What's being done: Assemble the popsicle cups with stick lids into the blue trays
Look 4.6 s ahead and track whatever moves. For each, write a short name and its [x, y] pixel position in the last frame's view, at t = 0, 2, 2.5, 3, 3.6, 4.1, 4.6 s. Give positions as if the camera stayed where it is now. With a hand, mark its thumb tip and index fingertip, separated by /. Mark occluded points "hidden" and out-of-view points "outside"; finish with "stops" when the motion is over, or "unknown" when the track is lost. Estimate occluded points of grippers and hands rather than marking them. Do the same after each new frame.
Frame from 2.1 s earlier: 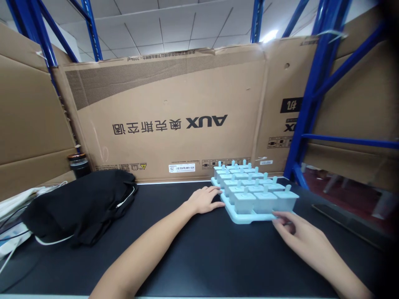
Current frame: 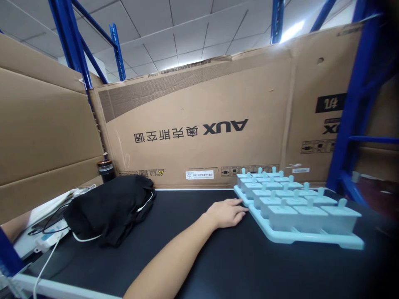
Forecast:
translucent popsicle cup: [340, 223] hidden hidden [214, 204] [200, 207] stops
light blue slotted lid: [342, 212] hidden hidden [211, 192] [203, 198] stops
light blue popsicle stick: [342, 203] hidden hidden [204, 187] [198, 194] stops
left hand: [244, 213]/[249, 210] [243, 215]/[255, 210] [243, 215]/[252, 209] [200, 191]/[204, 183] [202, 198]/[205, 197] stops

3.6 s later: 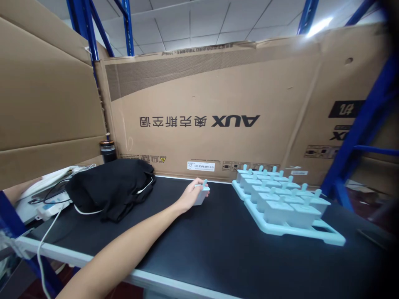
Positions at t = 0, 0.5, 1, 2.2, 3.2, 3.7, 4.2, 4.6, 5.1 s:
translucent popsicle cup: [201, 196] [202, 198] [202, 197] [210, 200] [206, 205] [205, 207] stops
light blue slotted lid: [204, 188] [206, 190] [205, 189] [207, 195] [199, 190] [184, 182] [192, 192] [191, 186] [191, 186]
light blue popsicle stick: [205, 182] [207, 185] [205, 183] [195, 188] stops
left hand: [204, 188]/[206, 188] [204, 190]/[207, 189] [205, 188]/[206, 188] [194, 188]/[194, 183] [199, 185]/[196, 190] [181, 182]/[185, 182] [186, 191]/[192, 192] [190, 190]/[193, 187] [189, 190]/[192, 187]

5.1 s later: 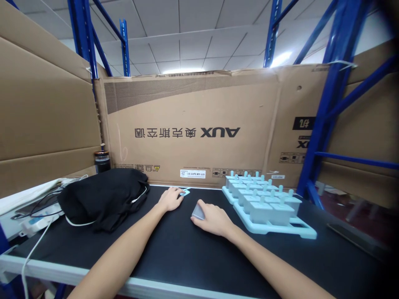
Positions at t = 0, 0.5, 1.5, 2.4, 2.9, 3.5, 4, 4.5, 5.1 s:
translucent popsicle cup: [198, 212] [198, 207] [165, 183] [155, 187] hidden hidden hidden [163, 186] [163, 186]
translucent popsicle cup: [282, 215] [282, 215] hidden [282, 216] [281, 215] [243, 191] [209, 204] [203, 200] [198, 207]
light blue slotted lid: [282, 207] [282, 207] hidden [282, 208] [281, 207] [240, 182] [205, 203] [199, 197] [193, 205]
light blue popsicle stick: [282, 200] [282, 200] hidden [282, 201] [281, 200] [238, 177] [184, 195] stops
left hand: [183, 196]/[185, 193] [182, 193]/[182, 194] [164, 182]/[160, 177] [173, 190]/[173, 189] [171, 191]/[169, 188] [170, 191]/[170, 186] [170, 191]/[171, 187] [182, 195]/[181, 197] [185, 197]/[187, 195]
right hand: [194, 217]/[200, 211] [192, 213]/[194, 199] [245, 197]/[248, 186] [271, 216]/[288, 227] [270, 216]/[287, 227] [240, 197]/[245, 194] [204, 209]/[210, 201] [197, 203]/[206, 195] [194, 215]/[198, 206]

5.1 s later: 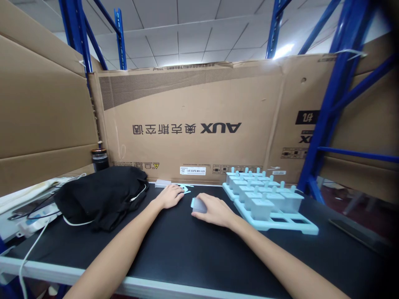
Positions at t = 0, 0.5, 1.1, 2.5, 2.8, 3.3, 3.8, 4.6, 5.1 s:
translucent popsicle cup: [199, 205] [198, 206] [197, 200] [194, 191] [201, 186] [200, 181] [200, 186] [206, 206] [165, 194]
light blue slotted lid: [193, 203] [193, 201] [193, 194] hidden hidden hidden hidden [200, 193] [200, 193]
left hand: [185, 195]/[187, 193] [190, 192]/[190, 191] [189, 191]/[189, 190] [186, 193]/[186, 192] [187, 193]/[186, 193] [188, 194]/[187, 192] [184, 193]/[186, 191] [183, 187]/[183, 186] [159, 181]/[162, 182]
right hand: [194, 213]/[198, 203] [194, 215]/[198, 206] [194, 208]/[199, 198] [195, 198]/[197, 189] [201, 192]/[204, 184] [199, 188]/[204, 180] [201, 193]/[203, 185] [203, 215]/[210, 206] [165, 204]/[166, 187]

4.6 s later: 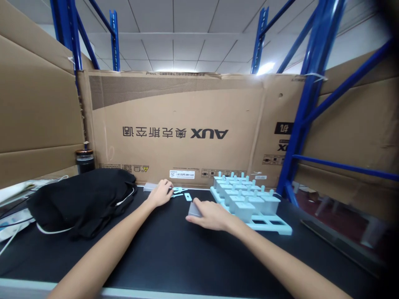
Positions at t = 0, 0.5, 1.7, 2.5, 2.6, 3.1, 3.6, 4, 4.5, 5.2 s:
translucent popsicle cup: [195, 209] [154, 197] [160, 192] stops
translucent popsicle cup: [244, 213] [244, 213] [246, 213] [246, 213] [246, 213] [246, 214] [246, 213] [246, 214] [245, 213] [251, 208]
light blue slotted lid: [245, 205] [245, 205] [247, 205] [247, 205] [247, 205] [247, 205] [246, 205] [246, 205] [245, 204] [253, 198]
light blue popsicle stick: [246, 199] [246, 199] [248, 199] [248, 199] [248, 199] [248, 199] [247, 199] [247, 199] [247, 198] [256, 192]
left hand: [172, 189]/[173, 188] [149, 184]/[151, 184] [156, 187]/[156, 189] stops
right hand: [191, 218]/[198, 209] [153, 207]/[155, 190] [235, 213]/[254, 221] unknown

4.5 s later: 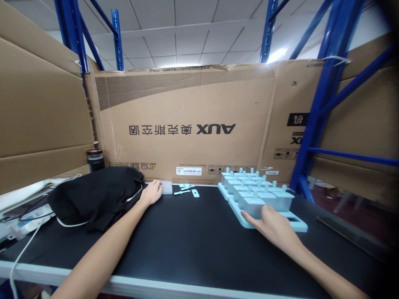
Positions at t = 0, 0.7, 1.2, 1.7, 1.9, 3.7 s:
translucent popsicle cup: [254, 209] [261, 204] [204, 183] [200, 184] [195, 182] [164, 198]
light blue slotted lid: [254, 200] [263, 195] [200, 182] [197, 185] [193, 184] [191, 190]
light blue popsicle stick: [256, 194] [265, 188] [193, 181] [189, 187] stops
left hand: [162, 186]/[163, 186] [163, 186]/[163, 186] [163, 185]/[163, 185] [184, 196]/[183, 198] [179, 192]/[180, 192] [161, 181]/[162, 184]
right hand: [244, 210]/[261, 220] [248, 205]/[263, 212] [206, 190]/[207, 181] [195, 190]/[199, 180] [190, 187]/[198, 180] unknown

